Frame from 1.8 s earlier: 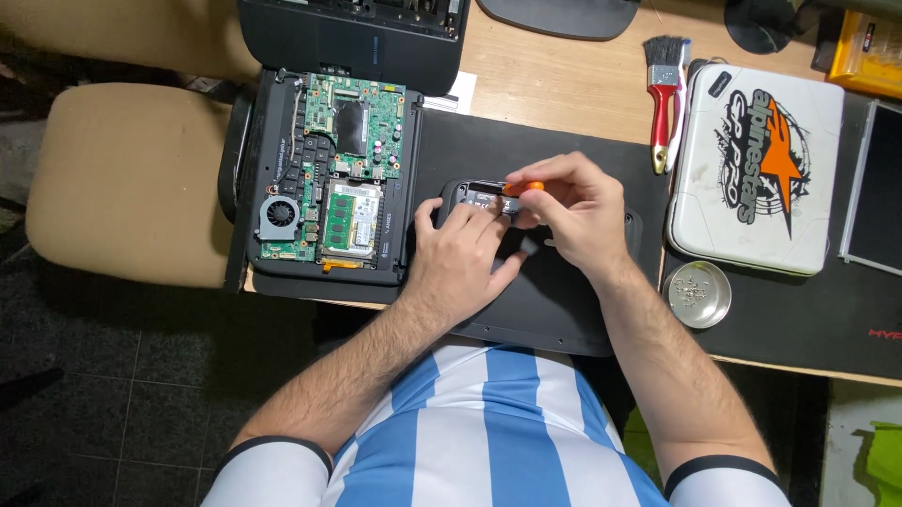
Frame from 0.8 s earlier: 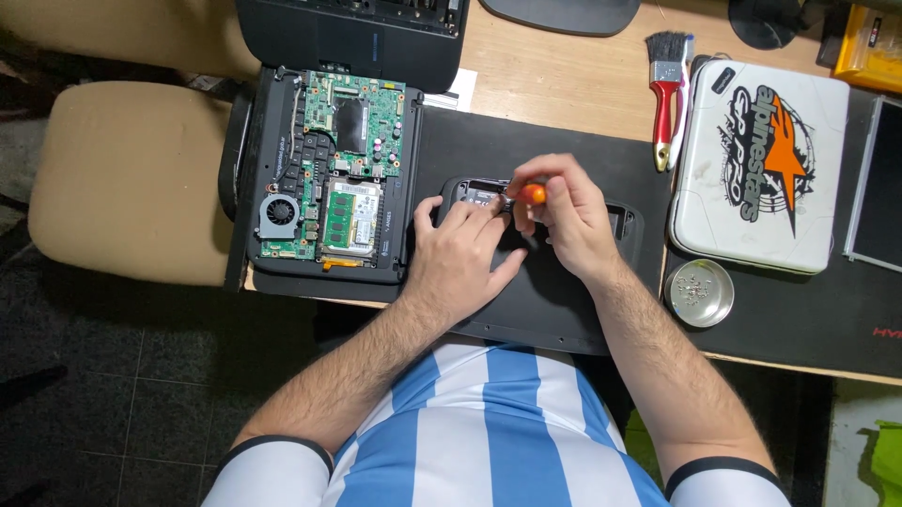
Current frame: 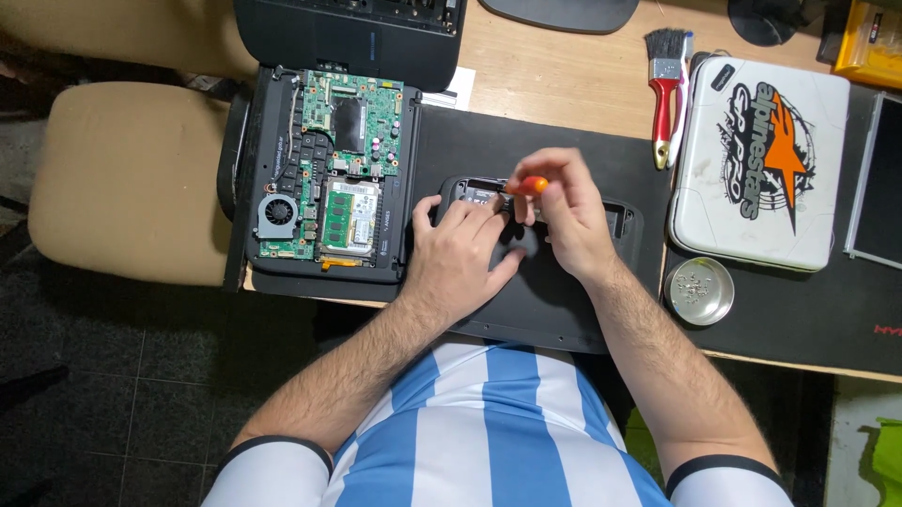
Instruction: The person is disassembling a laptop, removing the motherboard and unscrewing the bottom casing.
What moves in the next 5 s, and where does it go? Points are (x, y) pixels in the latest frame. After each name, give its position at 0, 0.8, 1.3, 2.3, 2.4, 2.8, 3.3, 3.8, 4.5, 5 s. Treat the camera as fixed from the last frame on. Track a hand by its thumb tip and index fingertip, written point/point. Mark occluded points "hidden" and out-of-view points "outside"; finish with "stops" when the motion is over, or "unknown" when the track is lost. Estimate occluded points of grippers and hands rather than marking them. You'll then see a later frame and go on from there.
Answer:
orange and red screwdriver: (528, 186) (574, 175) (745, 271) (610, 202) (594, 190) (585, 197) (580, 195) (580, 195) (579, 207) (577, 197)
right hand: (549, 182)/(523, 165) (616, 161)/(592, 151) (735, 254)/(717, 258) (601, 196)/(599, 194) (579, 188)/(590, 180) (562, 196)/(585, 187) (571, 188)/(582, 175) (613, 188)/(590, 184) (581, 209)/(596, 197) (602, 197)/(574, 180)

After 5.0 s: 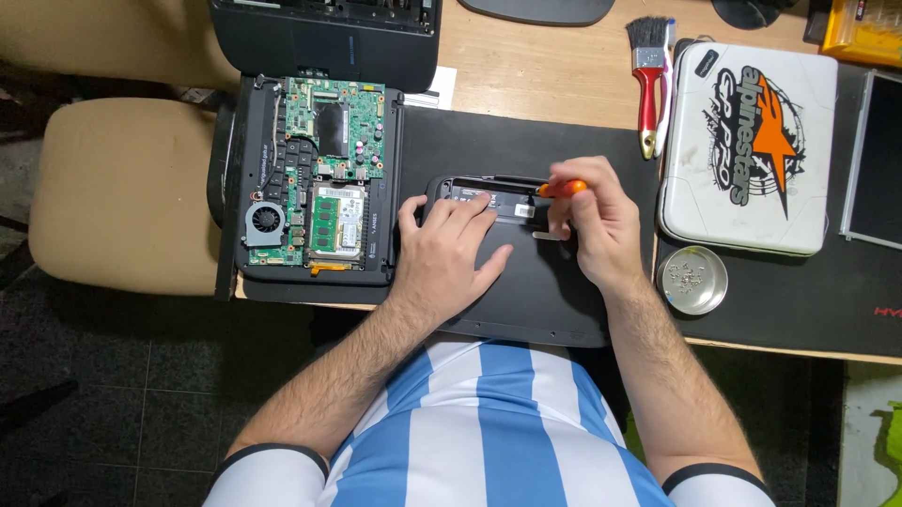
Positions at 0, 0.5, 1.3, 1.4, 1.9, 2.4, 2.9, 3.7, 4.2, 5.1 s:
orange and red screwdriver: (561, 189) (564, 192) (571, 183) (571, 183) (670, 252) (782, 291) (703, 254) (493, 173) (484, 179) (486, 187)
left hand: (509, 245)/(494, 217) (508, 244)/(493, 216) (510, 244)/(493, 216) (509, 245)/(493, 217) (510, 246)/(494, 216) (487, 261)/(471, 216) (487, 274)/(472, 238) stops
right hand: (585, 188)/(558, 172) (581, 194)/(577, 174) (598, 183)/(571, 161) (600, 184)/(571, 163) (719, 265)/(697, 235) (758, 274)/(764, 279) (671, 251)/(673, 248) (478, 179)/(494, 154) (472, 174)/(480, 160) (499, 187)/(485, 160)

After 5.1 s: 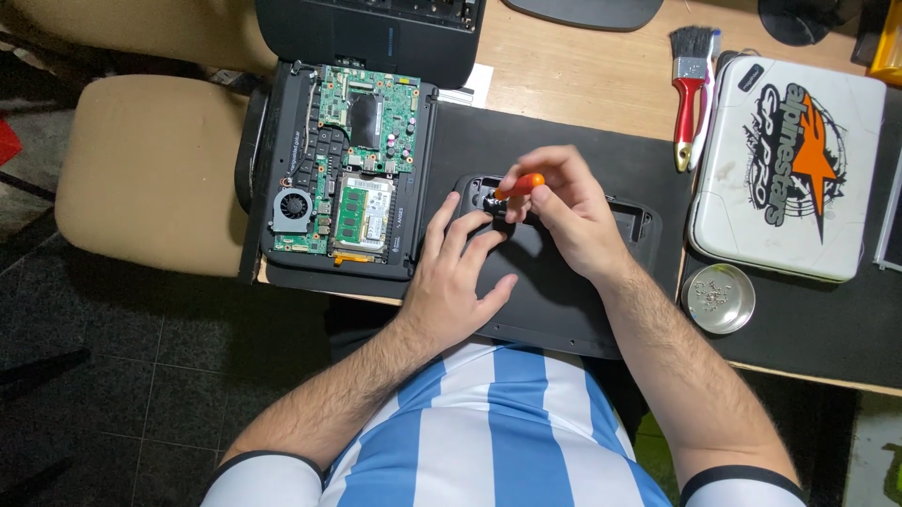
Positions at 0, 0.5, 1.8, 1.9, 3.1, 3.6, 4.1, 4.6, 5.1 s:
orange and red screwdriver: (520, 186) (519, 194) (518, 182) (522, 185) (542, 175) (749, 279) (818, 321) (721, 333) (698, 318)
left hand: (512, 275)/(502, 238) (513, 276)/(502, 237) (513, 275)/(503, 236) (513, 275)/(503, 237) (512, 275)/(502, 237) (510, 273)/(500, 239) (519, 349)/(528, 287) (539, 313)/(545, 250) (535, 306)/(546, 248)
right hand: (534, 187)/(521, 158) (521, 193)/(526, 177) (541, 175)/(514, 149) (516, 186)/(517, 166) (565, 170)/(542, 146) (756, 269)/(759, 262) (786, 295)/(772, 300) (687, 328)/(760, 322) (672, 312)/(734, 305)

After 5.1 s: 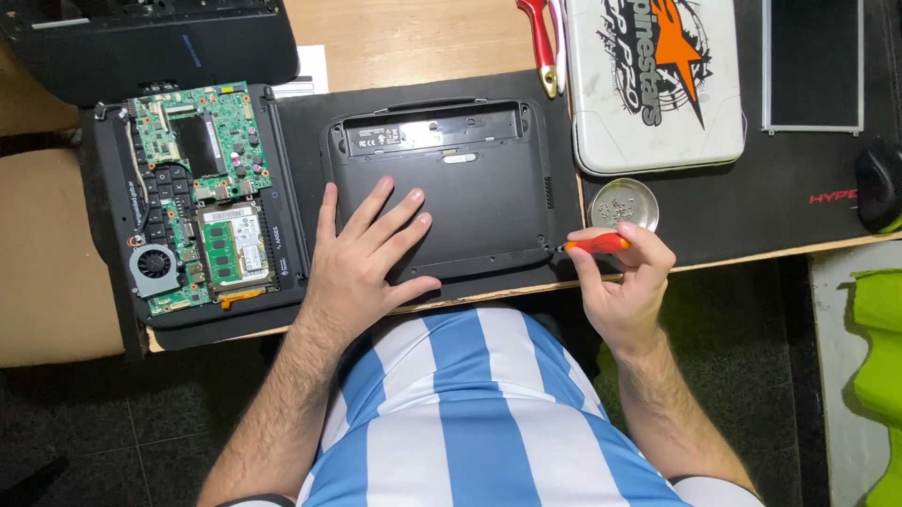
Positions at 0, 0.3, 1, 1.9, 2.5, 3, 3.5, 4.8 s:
orange and red screwdriver: (595, 245) (590, 242) (576, 250) (584, 248) (581, 241) (587, 247) (578, 243) (595, 234)
right hand: (571, 246)/(622, 223) (565, 245)/(614, 222) (594, 249)/(569, 241) (610, 250)/(597, 225) (617, 232)/(576, 224) (594, 252)/(593, 231) (612, 234)/(571, 234) (630, 235)/(603, 213)

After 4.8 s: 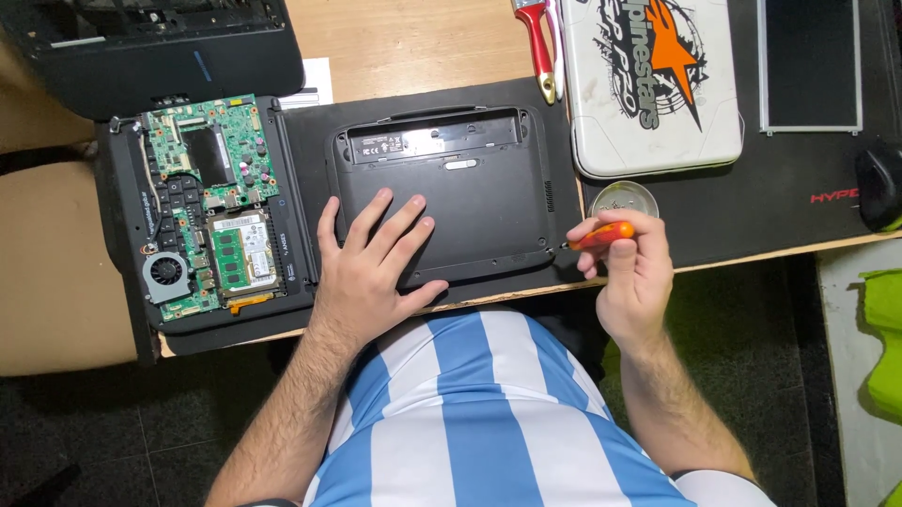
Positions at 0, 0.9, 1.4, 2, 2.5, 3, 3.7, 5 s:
orange and red screwdriver: (598, 237) (709, 213) (564, 247) (522, 266) (525, 272) (524, 275) (527, 270) (522, 259)
left hand: (444, 279)/(433, 224) (402, 255)/(407, 268) (401, 273)/(403, 277) (432, 266)/(409, 267) stops
right hand: (632, 238)/(605, 216) (680, 200)/(665, 213) (541, 252)/(578, 210) (521, 272)/(514, 238) (525, 285)/(533, 254) (529, 283)/(526, 267) (525, 280)/(531, 258) (547, 253)/(505, 245)

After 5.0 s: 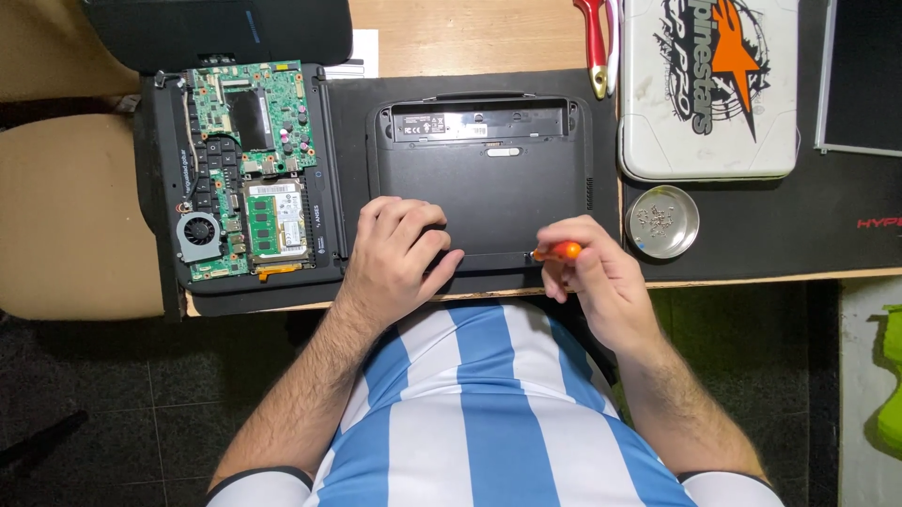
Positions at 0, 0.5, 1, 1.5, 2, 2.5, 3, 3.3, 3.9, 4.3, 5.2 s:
orange and red screwdriver: (560, 252) (567, 250) (635, 244) (767, 232) (571, 238) (478, 251) (474, 255) (472, 255) (464, 272) (466, 271) (459, 264)
left hand: (461, 248)/(442, 248) (460, 248)/(441, 248) (460, 247)/(441, 249) (457, 242)/(441, 247) (449, 247)/(447, 210) (457, 267)/(439, 208) (439, 262)/(438, 209) (417, 256)/(437, 205) (460, 270)/(441, 211) stops
right hand: (588, 249)/(541, 237) (560, 257)/(560, 235) (683, 239)/(663, 220) (733, 219)/(742, 225) (544, 252)/(592, 199) (469, 258)/(481, 218) (464, 259)/(469, 229) (464, 259)/(463, 228) (458, 287)/(469, 263) (461, 281)/(468, 258) (478, 253)/(450, 260)

